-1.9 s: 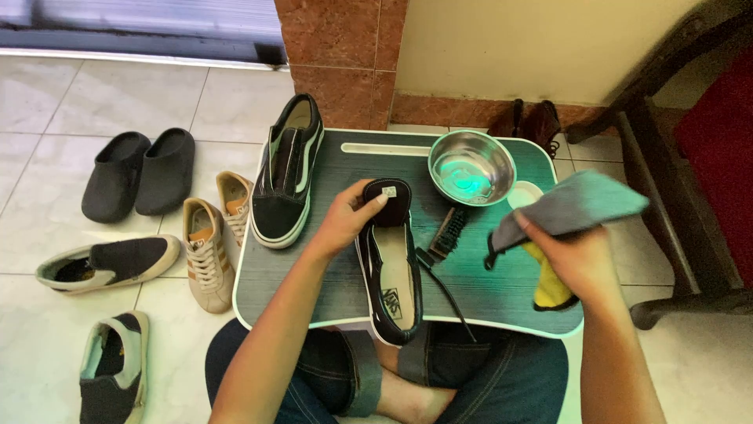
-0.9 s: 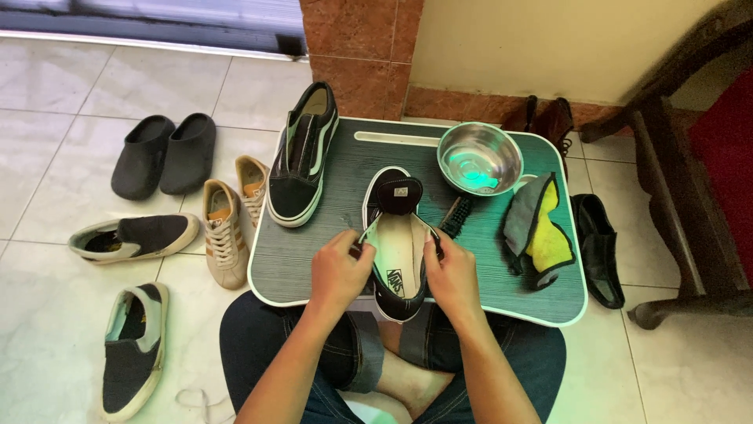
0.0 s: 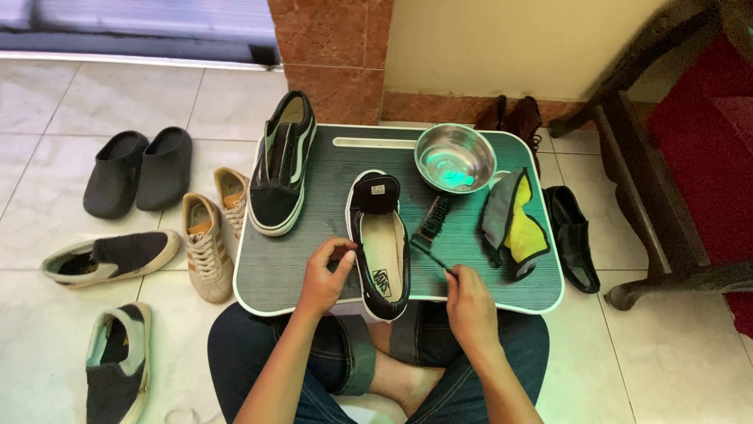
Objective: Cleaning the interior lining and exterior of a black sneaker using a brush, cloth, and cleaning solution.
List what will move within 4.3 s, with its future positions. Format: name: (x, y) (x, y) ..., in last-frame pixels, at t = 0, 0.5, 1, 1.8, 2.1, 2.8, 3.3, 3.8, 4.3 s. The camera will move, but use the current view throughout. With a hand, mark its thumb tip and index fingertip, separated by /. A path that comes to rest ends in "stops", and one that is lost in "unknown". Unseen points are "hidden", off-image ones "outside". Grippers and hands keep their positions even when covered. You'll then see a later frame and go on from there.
black toothbrush: (440, 263) (478, 163) (461, 167) (462, 169) (461, 168) (471, 160) (470, 160) (473, 164) (479, 177)
left hand: (354, 256)/(355, 250) (347, 253)/(358, 254) (355, 256)/(359, 252) (348, 299)/(361, 297) (346, 415)/(390, 417) (361, 244)/(345, 234) (373, 249)/(353, 257) (372, 249)/(353, 255) (368, 250)/(355, 221)
right hand: (449, 279)/(454, 274) (476, 178)/(481, 170) (467, 176)/(468, 172) (470, 176)/(473, 174) (472, 179)/(473, 176) (481, 176)/(481, 169) (481, 179)/(482, 170) (483, 182)/(482, 173) (485, 197)/(484, 187)

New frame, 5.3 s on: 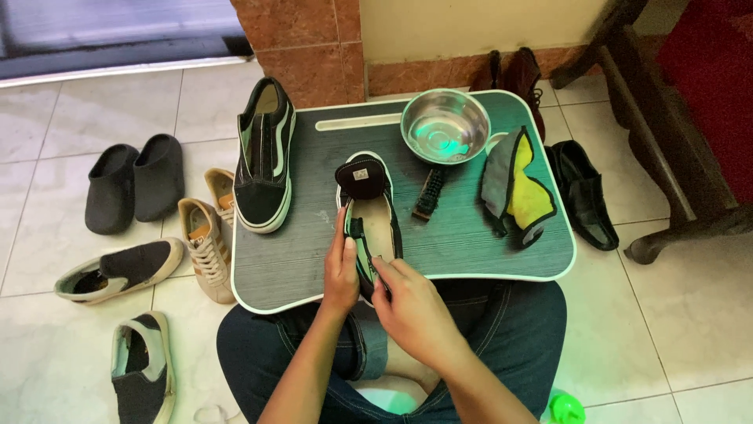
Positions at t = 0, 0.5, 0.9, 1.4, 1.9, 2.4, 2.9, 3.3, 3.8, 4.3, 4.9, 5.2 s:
black Vans sneaker with tongue pulled up: (369, 225) (369, 221) (365, 218) (362, 212) (358, 208) (355, 206) (361, 213) (353, 211) (357, 209) (365, 204) (367, 201) (367, 193)
black toothbrush: (368, 254) (387, 236) (383, 245) (385, 266) (379, 236) (386, 211) (395, 251) (382, 213) (401, 233) (404, 232) (398, 237) (387, 219)
left hand: (350, 243)/(345, 211) (359, 243)/(350, 210) (362, 238)/(353, 206) (364, 235)/(354, 204) (358, 232)/(351, 203) (363, 233)/(353, 200) (376, 229)/(360, 206) (365, 236)/(350, 222) (351, 183)/(358, 178) (352, 184)/(360, 182) (355, 179)/(364, 176) (366, 211)/(350, 171)
right hand: (378, 288)/(371, 263) (396, 269)/(397, 245) (398, 271)/(411, 284) (401, 284)/(411, 295) (392, 263)/(402, 273) (392, 226)/(390, 220) (413, 274)/(410, 272) (390, 228)/(397, 234) (420, 254)/(424, 259) (424, 253)/(435, 263) (420, 261)/(429, 272) (404, 238)/(417, 256)

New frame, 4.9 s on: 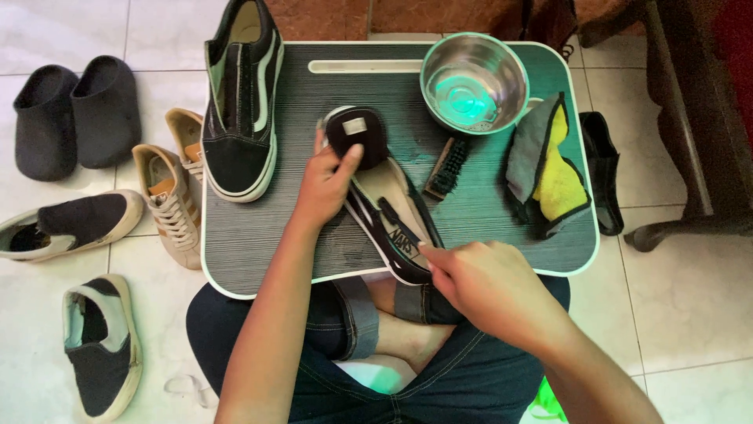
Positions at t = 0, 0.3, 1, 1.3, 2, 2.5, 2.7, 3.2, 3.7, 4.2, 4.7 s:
black toothbrush: (412, 236) (398, 209) (385, 188) (410, 237) (411, 232) (418, 216) (410, 201) (426, 230) (425, 225) (414, 204) (401, 182)
left hand: (358, 150)/(368, 145) (369, 192)/(350, 137) (359, 198)/(359, 136) (361, 198)/(360, 136) (363, 196)/(364, 138) (363, 198)/(368, 134) (361, 199)/(371, 137) (360, 197)/(374, 149) (363, 197)/(377, 148) (362, 194)/(376, 146) (364, 197)/(382, 150)
right hand: (438, 269)/(446, 281) (419, 237)/(431, 258) (398, 204)/(414, 219) (441, 266)/(447, 273) (439, 259)/(455, 271) (442, 248)/(458, 262) (434, 225)/(449, 241) (465, 263)/(450, 247) (455, 250)/(468, 259) (441, 234)/(459, 248) (412, 209)/(431, 219)

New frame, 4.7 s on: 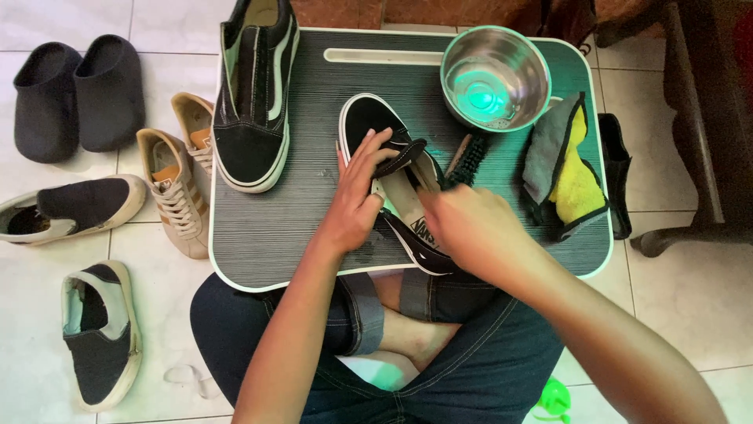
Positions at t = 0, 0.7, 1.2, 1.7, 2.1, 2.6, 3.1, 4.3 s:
black toothbrush: (419, 187) (398, 210) (399, 192) (404, 181) (412, 219) (426, 217) (428, 239) (432, 240)
left hand: (380, 201)/(400, 154) (358, 192)/(393, 147) (358, 186)/(393, 144) stops
right hand: (429, 215)/(447, 226) (419, 240)/(429, 255) (412, 222)/(426, 233) (409, 206)/(429, 222) (434, 242)/(447, 259) (447, 246)/(456, 254) (461, 280)/(449, 262) (461, 260)/(464, 270)

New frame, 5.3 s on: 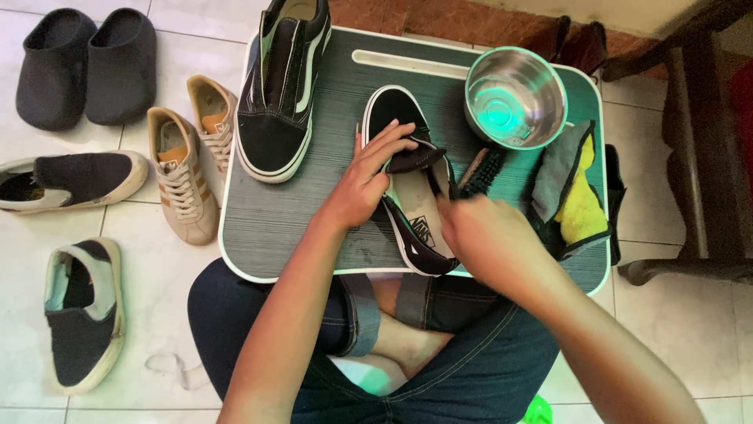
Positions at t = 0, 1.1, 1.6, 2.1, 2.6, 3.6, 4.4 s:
black Vans sneaker with tongue pulled up: (411, 180) (407, 182) (406, 181) (414, 184) (420, 194) stops
black toothbrush: (439, 196) (430, 180) (429, 177) (573, 166) (531, 132) (542, 128) (539, 137)
left hand: (380, 183)/(417, 146) (380, 184)/(416, 147) (381, 183)/(417, 145) (393, 171)/(416, 150) (400, 173)/(424, 154) stops
right hand: (446, 223)/(464, 240) (439, 206)/(444, 214) (439, 206)/(442, 206) (582, 210)/(584, 176) (536, 155)/(533, 143) (549, 161)/(541, 146) (551, 173)/(542, 154)

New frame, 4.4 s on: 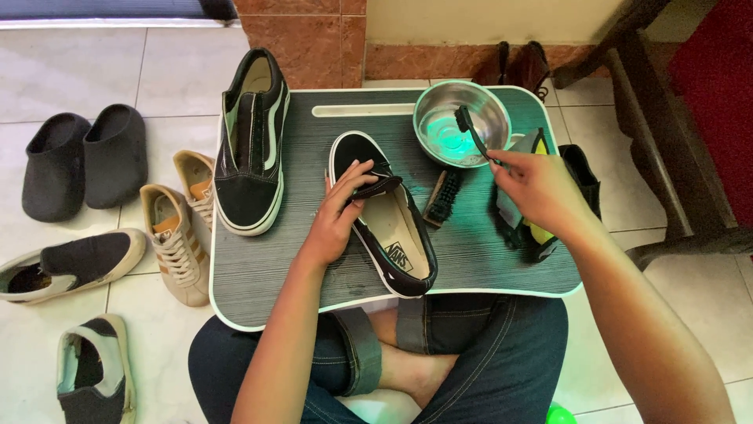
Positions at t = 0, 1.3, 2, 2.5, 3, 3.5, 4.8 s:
black toothbrush: (481, 145) (415, 249) (399, 214) (403, 221) (395, 228) (399, 244) (391, 226)
left hand: (361, 199)/(379, 179) (368, 206)/(379, 180) (365, 211)/(381, 179) (363, 210)/(379, 180) (362, 211)/(379, 179) (362, 201)/(369, 167) (356, 234)/(354, 201)
right hand: (499, 175)/(488, 160) (439, 276)/(453, 291) (415, 234)/(430, 245) (419, 238)/(434, 253) (415, 250)/(434, 268) (421, 268)/(431, 288) (404, 245)/(415, 263)

